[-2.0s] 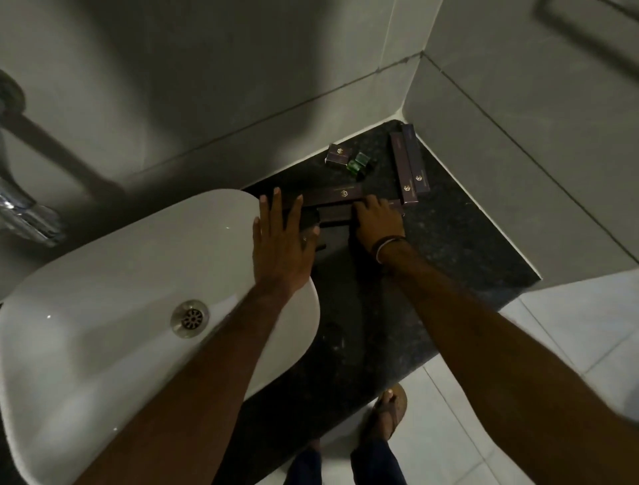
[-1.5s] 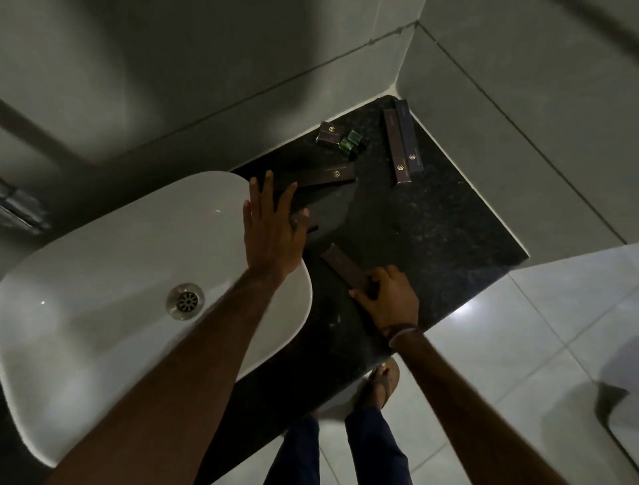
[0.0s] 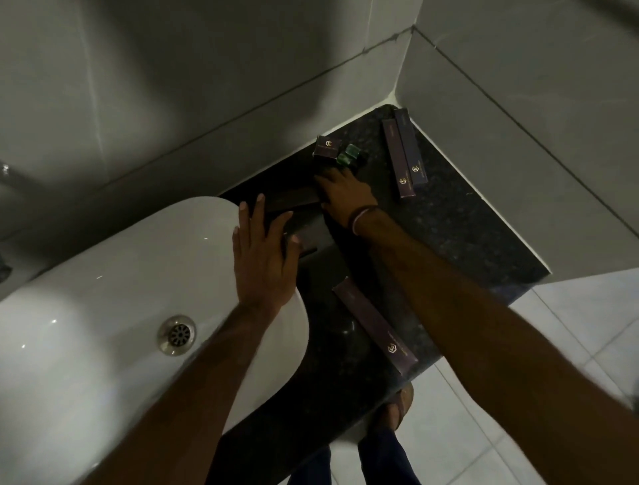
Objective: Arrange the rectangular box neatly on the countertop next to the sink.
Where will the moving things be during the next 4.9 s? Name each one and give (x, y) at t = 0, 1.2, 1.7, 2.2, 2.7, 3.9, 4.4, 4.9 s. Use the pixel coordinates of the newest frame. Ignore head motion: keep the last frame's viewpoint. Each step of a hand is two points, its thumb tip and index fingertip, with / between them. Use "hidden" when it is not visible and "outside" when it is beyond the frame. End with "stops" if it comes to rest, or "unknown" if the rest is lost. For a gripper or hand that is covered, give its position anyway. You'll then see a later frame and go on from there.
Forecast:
long wide maroon box: (307, 196) (392, 294) (392, 299) (396, 306) stops
long narrow maroon box: (398, 158) (398, 158) (398, 158) (398, 158) (398, 158) (424, 277) stops
left hand: (291, 235)/(287, 215) (292, 240)/(286, 219) (290, 241)/(286, 225) (295, 244)/(290, 221) (307, 248)/(291, 204) stops
right hand: (324, 203)/(320, 176) (396, 318)/(410, 299) (398, 327)/(415, 306) (414, 304)/(437, 288) (398, 221)/(419, 191) (447, 322)/(458, 309) (447, 307)/(478, 291) (404, 178)/(425, 176)

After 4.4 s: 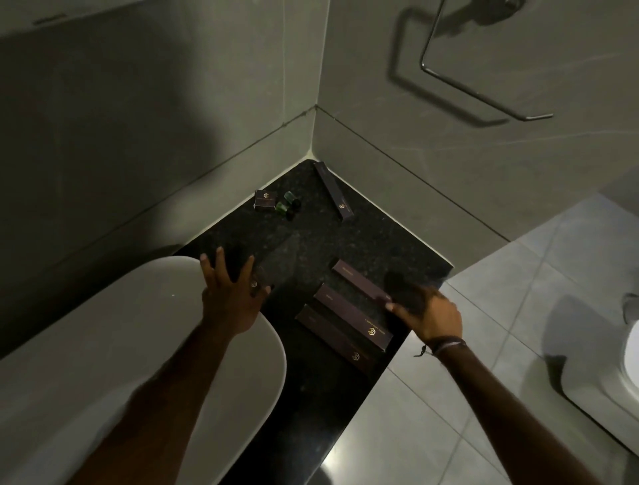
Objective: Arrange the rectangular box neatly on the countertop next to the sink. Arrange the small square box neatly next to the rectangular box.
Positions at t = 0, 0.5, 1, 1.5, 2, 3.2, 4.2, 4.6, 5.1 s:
long narrow maroon box: (364, 285) (364, 285) (364, 285) (364, 285) (365, 287) (342, 279) stops
long narrow dark grey box: (334, 191) (329, 187) (360, 233) (380, 267) (374, 265) stops
small square maroon box: (256, 285) (256, 285) (256, 285) (256, 285) (256, 285) (261, 278) (277, 289) stops
left hand: (269, 285)/(249, 253) (268, 287)/(252, 254) (269, 287)/(254, 253) (268, 287)/(253, 255) (267, 286)/(255, 259) (267, 288)/(259, 274) (265, 285)/(258, 266) (267, 286)/(257, 262) (269, 285)/(252, 250)
right hand: (389, 307)/(408, 290) (335, 214)/(350, 210) (385, 260)/(389, 251) (405, 300)/(414, 287) (386, 316)/(394, 301) (253, 274)/(271, 261) (287, 294)/(266, 278) (291, 297)/(268, 277) (281, 214)/(289, 198)

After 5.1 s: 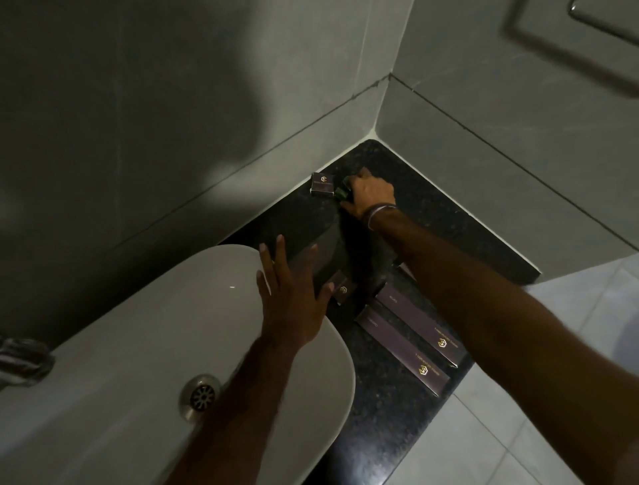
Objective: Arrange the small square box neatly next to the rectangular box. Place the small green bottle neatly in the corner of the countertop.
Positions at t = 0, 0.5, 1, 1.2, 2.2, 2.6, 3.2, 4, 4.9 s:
small square maroon box: (323, 184) (317, 179) (315, 223) (340, 238) (367, 262) stops
small bright green bottle: (341, 193) (341, 193) (341, 193) (341, 193) (341, 193) (341, 193) (341, 193) (341, 193) (358, 214)
left hand: (333, 284)/(315, 243) (332, 283)/(319, 250) (330, 283)/(320, 250) (330, 283)/(321, 250) (328, 284)/(323, 252) (327, 283)/(321, 255) (327, 283)/(322, 258) (325, 282)/(321, 258) (325, 280)/(323, 263)
right hand: (342, 201)/(351, 183) (311, 190)/(324, 173) (320, 235)/(311, 217) (347, 245)/(330, 227) (364, 270)/(383, 254) (359, 288)/(342, 256) (364, 275)/(360, 246) (360, 273)/(373, 251) (362, 220)/(371, 209)

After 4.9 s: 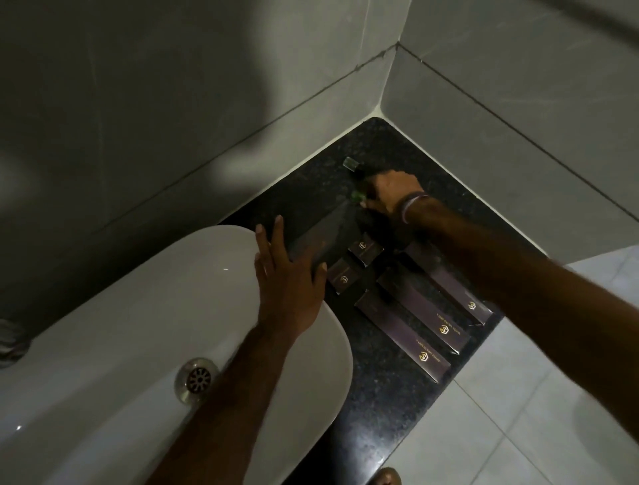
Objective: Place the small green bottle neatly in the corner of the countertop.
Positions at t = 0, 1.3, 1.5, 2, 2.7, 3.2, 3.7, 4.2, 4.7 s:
long narrow maroon box: (449, 284) (441, 281) (439, 273) stops
small bright green bottle: (359, 196) (384, 224) stops
small pale green bottle: (351, 164) (351, 164) (351, 164) (351, 164) (351, 164) (392, 176) (411, 198) (409, 203) (408, 206)
left hand: (323, 264)/(322, 246) (322, 265)/(323, 251) (322, 264)/(322, 254) (321, 265)/(323, 253) (321, 265)/(321, 255) (321, 263)/(325, 257) (319, 264)/(323, 257) (319, 264)/(321, 259) (317, 264)/(322, 262)
right hand: (364, 202)/(373, 191) (427, 282)/(437, 269) (425, 272)/(439, 258) (457, 261)/(472, 255) (349, 165)/(363, 154) (390, 183)/(394, 175) (406, 210)/(406, 198) (407, 218)/(403, 203) (444, 251)/(458, 239)

